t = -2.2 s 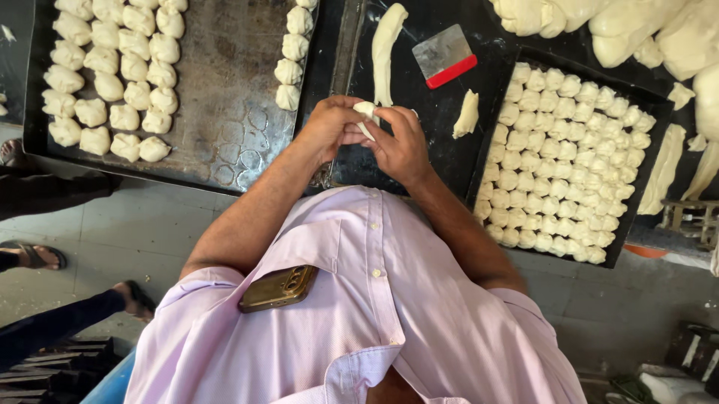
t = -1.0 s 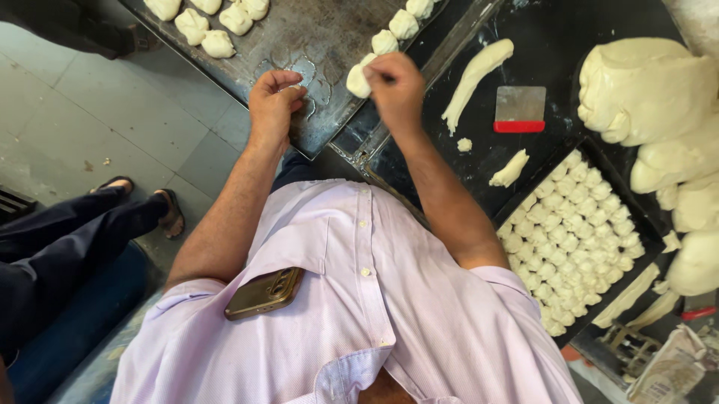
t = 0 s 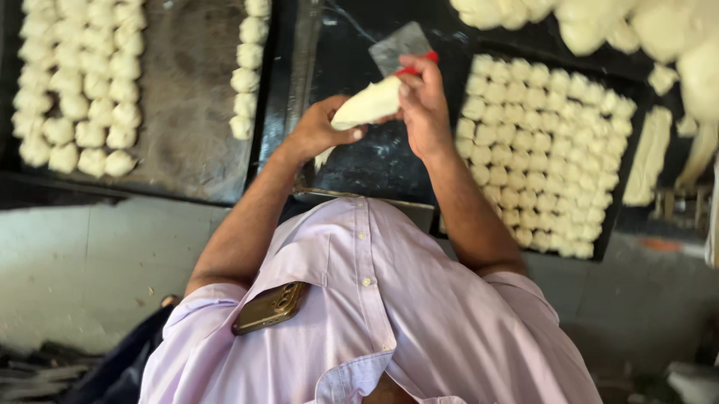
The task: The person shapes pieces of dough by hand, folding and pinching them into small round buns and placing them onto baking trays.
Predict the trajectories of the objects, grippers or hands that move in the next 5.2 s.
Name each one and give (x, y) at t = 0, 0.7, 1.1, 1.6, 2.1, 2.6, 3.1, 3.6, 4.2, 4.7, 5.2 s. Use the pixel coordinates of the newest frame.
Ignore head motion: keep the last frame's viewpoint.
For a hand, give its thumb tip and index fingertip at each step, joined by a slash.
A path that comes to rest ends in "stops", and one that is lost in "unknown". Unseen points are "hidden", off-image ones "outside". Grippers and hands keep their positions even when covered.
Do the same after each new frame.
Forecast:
red-handled dough scraper: (402, 50) (402, 50) (402, 50) (402, 50) (418, 97) (432, 139) (459, 109) (344, 83) stops
long dough strip: (362, 108) (409, 155) (410, 151) (392, 136) (403, 127) (410, 148) stops
short dough piece: (458, 102) (458, 102) (458, 102) (458, 102) (458, 102) (458, 102) (458, 102) (458, 102) (438, 49) (427, 70) (426, 73)
small dough bun: hidden hidden hidden hidden hidden (379, 138) (381, 137) (368, 133) (360, 124) (364, 124) (365, 118)
tiny dough scrap: (404, 107) (404, 107) (404, 107) (404, 107) (404, 107) (404, 107) (404, 107) (404, 107) (404, 107) (420, 96) (412, 124)
left hand: (358, 134)/(355, 108) (386, 164)/(383, 154) (373, 157)/(375, 149) (354, 134)/(353, 125) (353, 126)/(350, 120) (372, 129)/(368, 125) (379, 144)/(374, 130) (371, 132)/(360, 122) (363, 127)/(353, 114) (365, 124)/(358, 113) (369, 120)/(359, 110)
right hand: (396, 91)/(399, 71) (424, 178)/(416, 161) (405, 172)/(396, 157) (389, 117)/(379, 104) unknown

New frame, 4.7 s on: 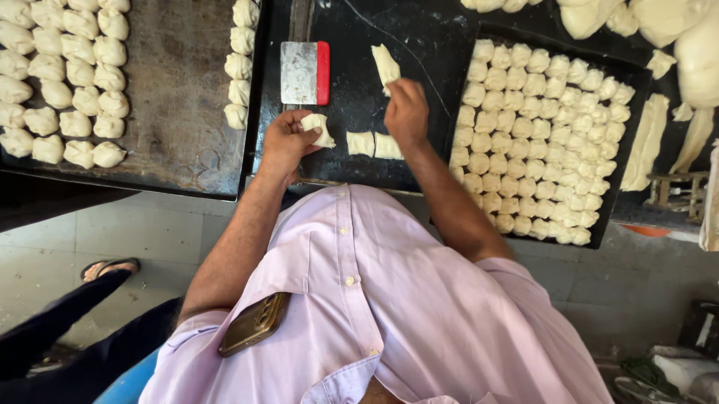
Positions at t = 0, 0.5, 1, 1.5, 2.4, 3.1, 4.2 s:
short dough piece: (386, 67) (386, 70) (361, 98) stops
small dough bun: (318, 129) (321, 121) (318, 128) (329, 131) (335, 135) (335, 126) (288, 140)
tiny dough scrap: (388, 91) (379, 122) (372, 151) hidden hidden hidden hidden
left hand: (319, 129)/(312, 117) (324, 124)/(314, 113) (322, 131)/(317, 116) (331, 136)/(326, 121) (335, 146)/(328, 109) (338, 138)/(339, 105) (280, 135)/(286, 129)
right hand: (389, 96)/(385, 87) (393, 96)/(390, 96) (368, 133)/(380, 120) (334, 125)/(338, 116) (341, 136)/(344, 123) (365, 112)/(373, 104) (287, 151)/(283, 133)

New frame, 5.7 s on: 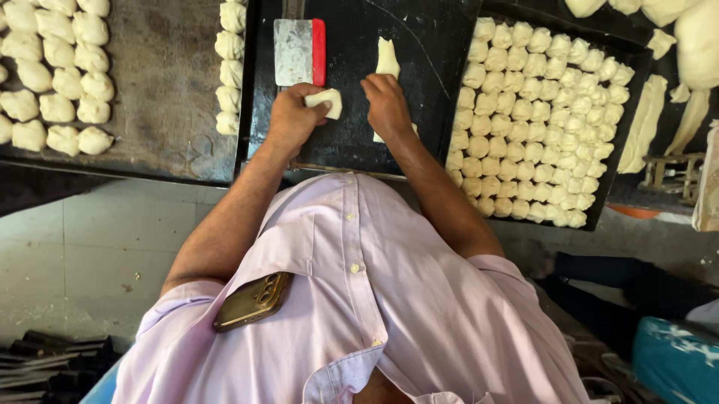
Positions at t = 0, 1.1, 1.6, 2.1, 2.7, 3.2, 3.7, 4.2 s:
small dough bun: (326, 102) (323, 93) (343, 106) (331, 100) (319, 109) (249, 127) (217, 157) (217, 157)
left hand: (330, 104)/(327, 94) (324, 97)/(321, 82) (344, 105)/(340, 84) (344, 111)/(348, 91) (312, 104)/(317, 87) (209, 112)/(207, 104) (213, 125)/(208, 118) (206, 132)/(192, 130)
right hand: (374, 93)/(364, 83) (368, 104)/(367, 80) (346, 95)/(351, 87) (346, 101)/(353, 73) (327, 126)/(320, 115) (265, 136)/(261, 118) (320, 73)/(320, 66) (385, 127)/(387, 113)

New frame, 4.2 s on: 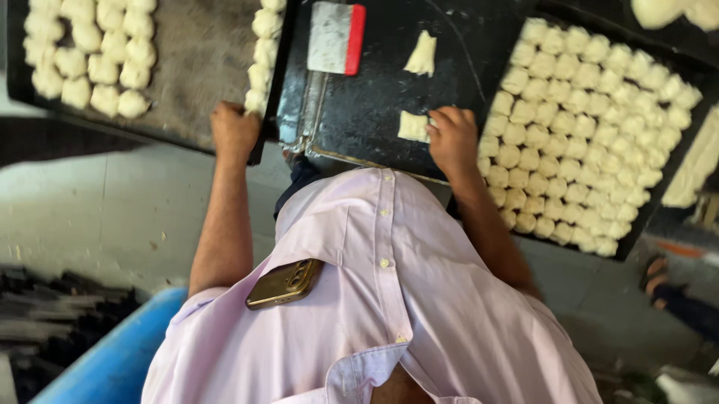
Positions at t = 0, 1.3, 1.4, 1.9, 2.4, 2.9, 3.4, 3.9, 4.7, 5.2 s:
small dough bun: (413, 127) (384, 100) (383, 94) (386, 92) (391, 93) (372, 98) (299, 138) hidden hidden hidden
small dough bun: hidden hidden hidden hidden hidden hidden hidden hidden (317, 46) (335, 65)
left hand: (251, 113)/(238, 109) (391, 106)/(394, 91) (397, 101)/(392, 83) (384, 96)/(383, 91) (390, 104)/(392, 64) (373, 98)/(376, 80) (245, 110)/(240, 99) (271, 102)/(267, 95) (329, 58)/(317, 31) (335, 69)/(330, 49)
right hand: (427, 127)/(430, 113) (395, 94)/(401, 72) (402, 92)/(393, 82) (411, 150)/(410, 145) (403, 84)/(410, 85) (381, 109)/(380, 93) (316, 134)/(319, 127) (413, 51)/(415, 49) (419, 93)/(419, 83) (425, 65)/(430, 64)

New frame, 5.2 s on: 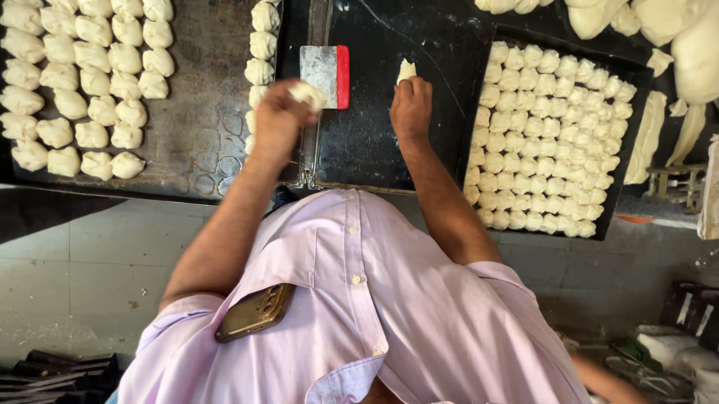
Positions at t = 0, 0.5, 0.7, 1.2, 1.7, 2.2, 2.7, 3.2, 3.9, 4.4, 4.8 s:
short dough piece: (407, 72) (407, 72) (407, 72) (407, 72) (407, 72) (407, 72) (407, 72) (407, 72) (420, 81) (427, 86) (430, 105)
small dough bun: (308, 95) (327, 109) (328, 113) (363, 125) (358, 118) (365, 129) (371, 129) (360, 64) outside stops
left hand: (308, 100)/(302, 81) (335, 117)/(326, 103) (335, 119)/(327, 107) (362, 132)/(360, 100) (357, 129)/(364, 111) (374, 131)/(375, 122) (362, 132)/(368, 124) (311, 125)/(311, 115) (275, 122)/(273, 115) (349, 120)/(347, 110) (390, 118)/(385, 109)
right hand: (394, 86)/(399, 84) (386, 105)/(385, 96) (372, 136)/(379, 110) (370, 122)/(375, 110) (369, 131)/(375, 115) (385, 135)/(388, 125) (372, 139)/(374, 121) (362, 74)/(364, 56) outside (415, 85)/(414, 82) (453, 61)/(457, 50)

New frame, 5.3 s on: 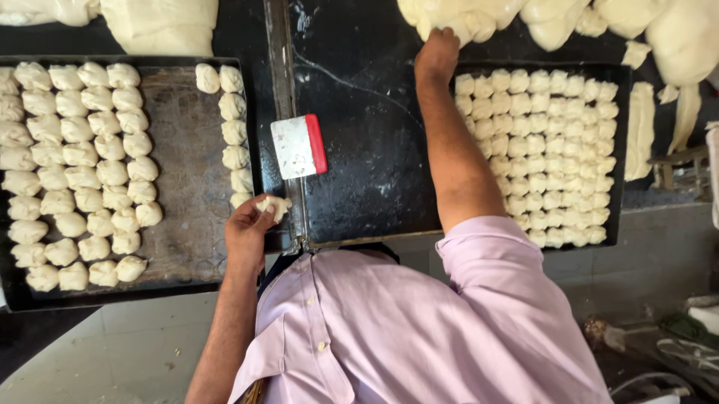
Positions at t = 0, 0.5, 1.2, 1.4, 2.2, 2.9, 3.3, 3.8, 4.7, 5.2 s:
red-handled dough scraper: (299, 146) (299, 146) (299, 146) (299, 146) (299, 146) (299, 146) (299, 146) (299, 146) (299, 146) (348, 190)
short dough piece: (273, 206) (271, 216) (264, 250) (251, 251) (274, 226) (261, 215) (263, 241) (232, 231) (142, 131) (142, 131)
left hand: (272, 209)/(269, 197) (277, 215)/(271, 200) (273, 242)/(271, 218) (265, 235)/(271, 214) (270, 231)/(273, 214) (271, 224)/(263, 203) (262, 252)/(260, 234) (235, 235)/(234, 223) (180, 242)/(172, 230) (240, 246)/(235, 232)
right hand: (432, 47)/(431, 40) (323, 200)/(319, 201) (270, 236)/(273, 226) (248, 273)/(246, 263) (365, 112)/(365, 102) (338, 150)/(329, 141) (269, 228)/(270, 216) (222, 248)/(208, 236) (206, 120)/(205, 103) (326, 216)/(310, 204)

